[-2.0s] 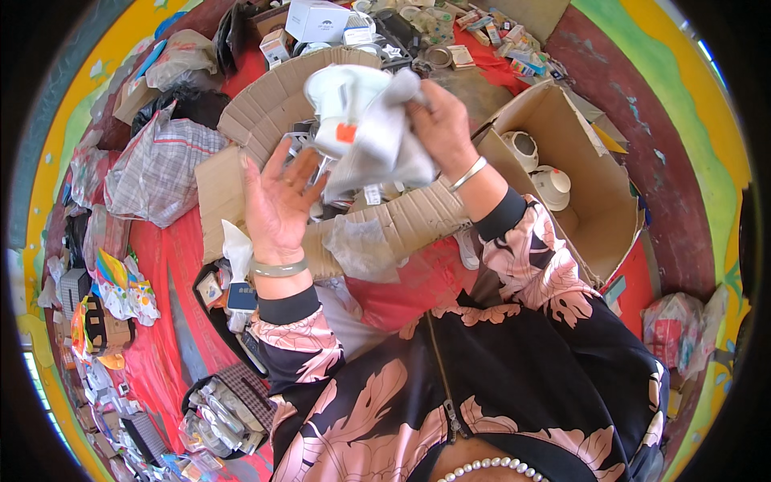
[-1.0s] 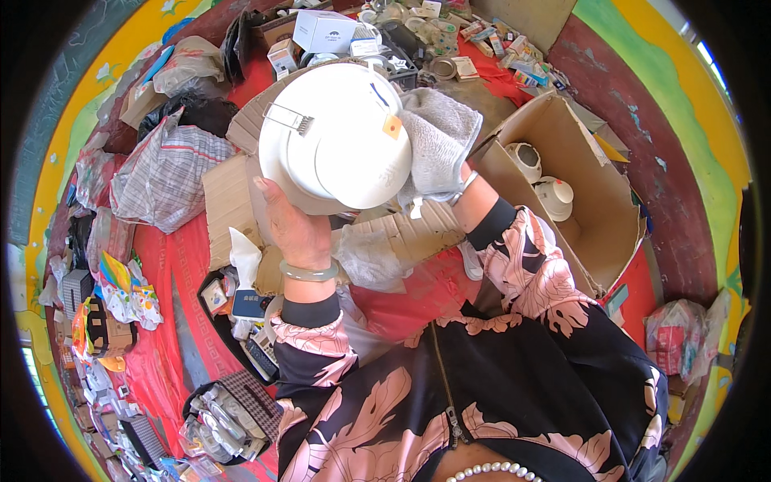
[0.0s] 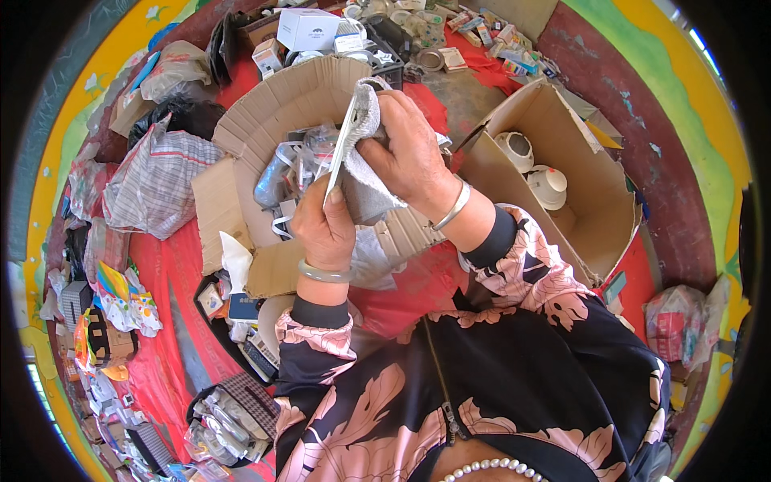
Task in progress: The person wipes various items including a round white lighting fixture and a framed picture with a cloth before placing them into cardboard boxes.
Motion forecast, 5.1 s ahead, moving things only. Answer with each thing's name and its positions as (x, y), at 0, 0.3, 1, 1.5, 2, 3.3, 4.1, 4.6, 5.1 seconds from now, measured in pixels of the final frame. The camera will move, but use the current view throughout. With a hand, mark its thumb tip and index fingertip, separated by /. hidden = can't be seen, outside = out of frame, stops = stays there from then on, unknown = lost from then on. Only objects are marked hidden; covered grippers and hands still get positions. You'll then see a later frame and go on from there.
round white lighting fixture: (346, 139) (349, 142) (323, 147) (339, 154) (341, 154) (312, 146) (295, 132) (269, 158) (306, 155)
gray cloth: (367, 163) (371, 168) (355, 165) (395, 121) (368, 113) (432, 244) (341, 140) (382, 146) (332, 171)
left hand: (331, 188)/(332, 176) (339, 191)/(337, 178) (304, 181)/(320, 182) (282, 178)/(303, 165) (287, 170)/(313, 158) (260, 178)/(277, 159) (261, 186)/(270, 168) (218, 196)/(234, 171) (251, 176)/(272, 152)
right hand: (357, 144)/(365, 113) (365, 143)/(380, 120) (361, 133)/(357, 114) (390, 92)/(388, 74) (386, 111)/(372, 82) (429, 198)/(397, 210) (320, 211)/(309, 205) (387, 89)/(379, 86) (326, 179)/(305, 133)

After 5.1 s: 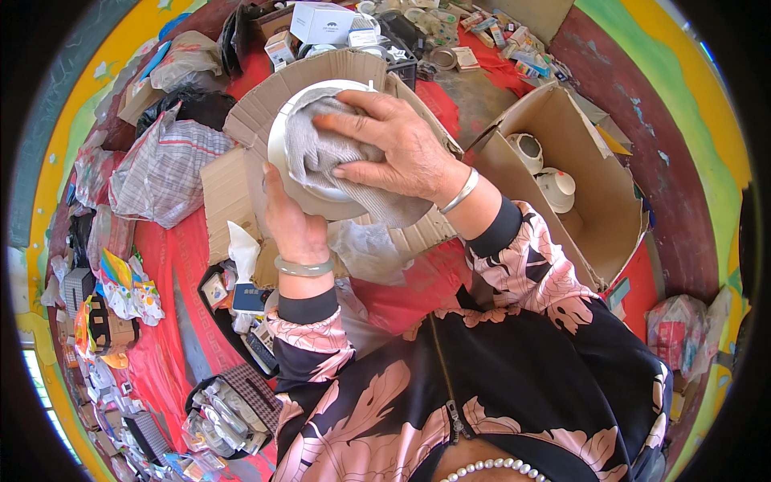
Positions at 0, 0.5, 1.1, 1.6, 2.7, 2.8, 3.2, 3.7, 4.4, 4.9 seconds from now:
round white lighting fixture: (323, 147) (333, 148) (296, 136) (299, 131) (297, 129) (295, 130) (297, 134) (335, 146) (385, 210) (362, 181)
gray cloth: (352, 163) (468, 97) (432, 114) (398, 200) (400, 203) (406, 195) (425, 140) (439, 164) (460, 190) (459, 164)
left hand: (267, 165)/(288, 142) (271, 170)/(292, 150) (251, 174)/(259, 155) (266, 170)/(272, 150) (259, 169)/(269, 147) (256, 170)/(267, 147) (257, 172)/(269, 145) (272, 170)/(290, 142) (338, 181)/(351, 181) (297, 171)/(314, 161)
right hand: (345, 170)/(326, 123) (485, 58)/(458, 49) (439, 68)/(430, 66) (375, 157)/(374, 135) (376, 157)/(362, 145) (387, 145)/(374, 134) (421, 91)/(422, 73) (420, 113)/(420, 101) (419, 156)/(406, 133) (432, 135)/(421, 119)

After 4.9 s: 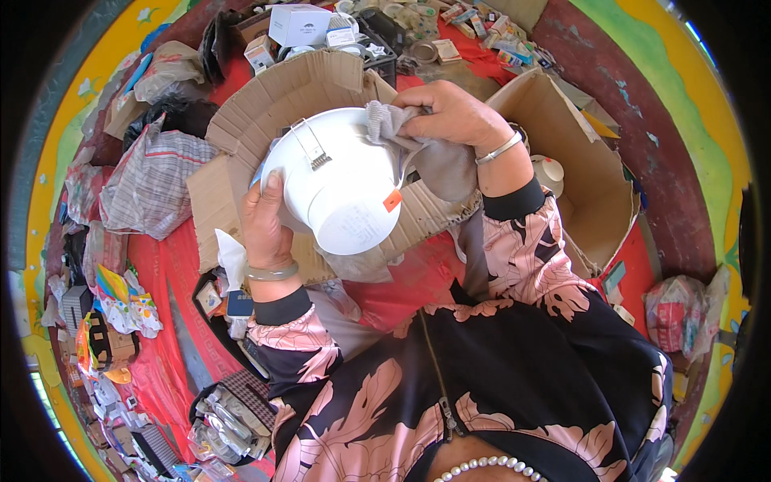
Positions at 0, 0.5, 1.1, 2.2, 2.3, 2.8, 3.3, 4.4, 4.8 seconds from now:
round white lighting fixture: (337, 181) (329, 177) (309, 154) (306, 144) (305, 144) (277, 146) (288, 145) (273, 141) (274, 141)
gray cloth: (434, 157) (416, 129) (347, 189) (397, 186) (397, 188) (314, 132) (332, 154) (367, 143) (393, 141)
left hand: (272, 175)/(290, 164) (259, 175)/(279, 159) (263, 170)/(276, 159) (262, 175)/(271, 151) (261, 174)/(273, 151) (246, 182)/(259, 159) (250, 175)/(265, 153) (221, 180)/(236, 155) (216, 181)/(231, 154)
right hand: (404, 130)/(394, 114) (415, 91)/(402, 66) (365, 177)/(336, 168) (360, 108)/(350, 91) (361, 108)/(346, 87) (336, 167)/(308, 157) (329, 126)/(312, 99) (357, 165)/(333, 156) (387, 98)/(372, 76)

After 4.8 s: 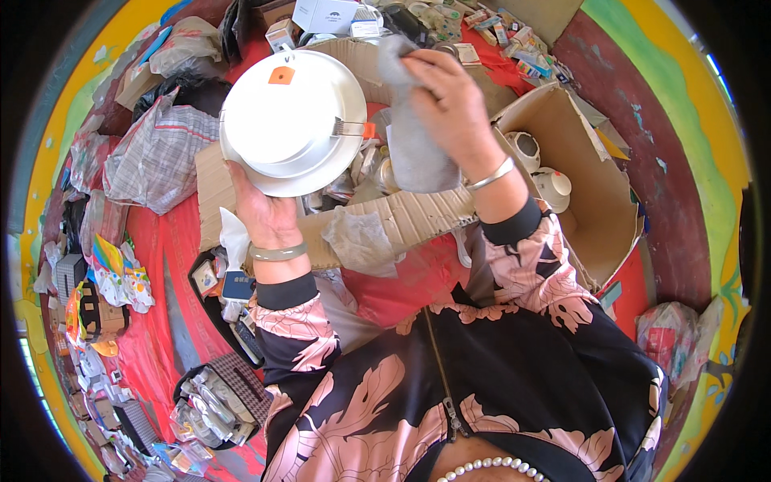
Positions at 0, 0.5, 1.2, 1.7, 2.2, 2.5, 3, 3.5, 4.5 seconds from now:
round white lighting fixture: (293, 123) (301, 126) (294, 124) (287, 128) (288, 128) (280, 133) (348, 163) (366, 179) (353, 146)
gray cloth: (416, 135) (419, 190) (443, 132) (434, 169) (434, 177) (388, 223) (455, 115) (441, 167) (451, 130)
left hand: (229, 157)/(247, 131) (238, 160)/(258, 132) (231, 159)/(248, 134) (231, 163)/(244, 139) (239, 162)/(254, 138) (228, 165)/(244, 141) (272, 149)/(296, 143) (293, 147)/(316, 148) (279, 151)/(299, 139)
right hand: (414, 92)/(402, 68) (382, 135)/(367, 125) (440, 87)/(428, 74) (360, 167)/(354, 140) (357, 160)/(359, 135) (366, 189)/(340, 179) (458, 75)/(447, 59) (411, 126)/(404, 121) (435, 84)/(432, 80)

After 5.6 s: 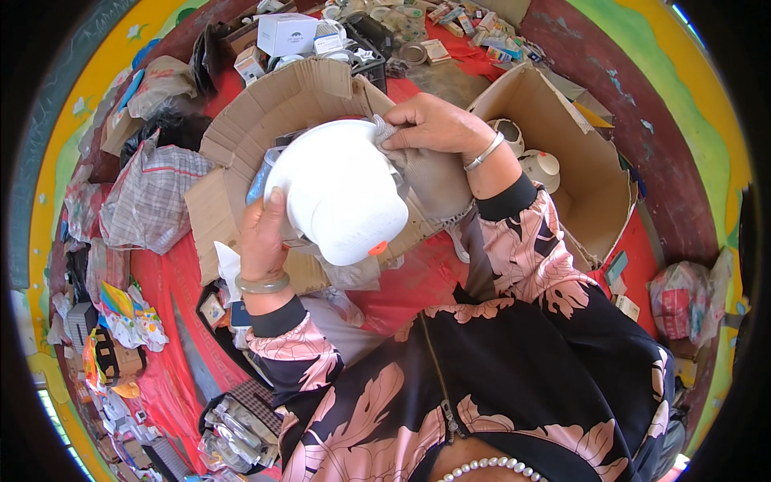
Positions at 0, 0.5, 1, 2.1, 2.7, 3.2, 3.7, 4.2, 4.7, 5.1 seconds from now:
round white lighting fixture: (340, 192) (377, 229) (328, 183) (278, 158) (240, 154) (272, 148) (392, 130) (404, 206) (408, 240) (376, 249)
gray cloth: (431, 175) (437, 129) (418, 159) (380, 177) (411, 177) (379, 225) (434, 247) (459, 294) (475, 306) (520, 231)
left hand: (277, 190)/(300, 186) (332, 195)/(340, 198) (249, 190)/(275, 170) (218, 201)/(238, 166) (203, 205)/(210, 176) (246, 199)/(243, 184) (278, 258)/(231, 190) (325, 306)/(338, 206) (355, 319)/(347, 242) (343, 331)/(326, 259)
right hand: (389, 147)/(392, 140) (350, 177)/(353, 169) (383, 114)/(382, 111) (361, 127)/(334, 101) (390, 133)/(365, 140) (324, 146)/(311, 139) (404, 125)/(357, 132) (455, 231)/(421, 228) (462, 212)/(421, 234) (563, 178)/(533, 178)

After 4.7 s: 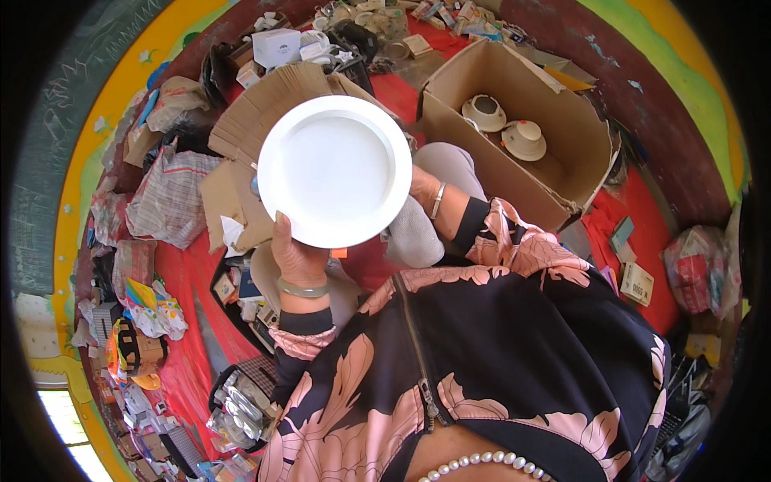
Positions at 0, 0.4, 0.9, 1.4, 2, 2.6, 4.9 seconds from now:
round white lighting fixture: (334, 171) (310, 179) (324, 183) (323, 193) (302, 159) (281, 163) (357, 102)
gray cloth: (412, 233) (452, 166) (318, 165) (353, 206) (325, 200) (287, 194) (401, 181)
left hand: (281, 217)/(293, 179) (278, 234)/(282, 196) (290, 244)/(301, 192) (280, 246)/(296, 198) (267, 230)/(278, 176) (234, 218)/(253, 179) (297, 123)/(317, 104)
right hand: (378, 147)/(356, 173) (481, 109)/(453, 116) (343, 185)/(320, 140) (385, 202)/(352, 205) (339, 185)/(319, 195) (328, 196)/(299, 210) (462, 81)/(408, 84)

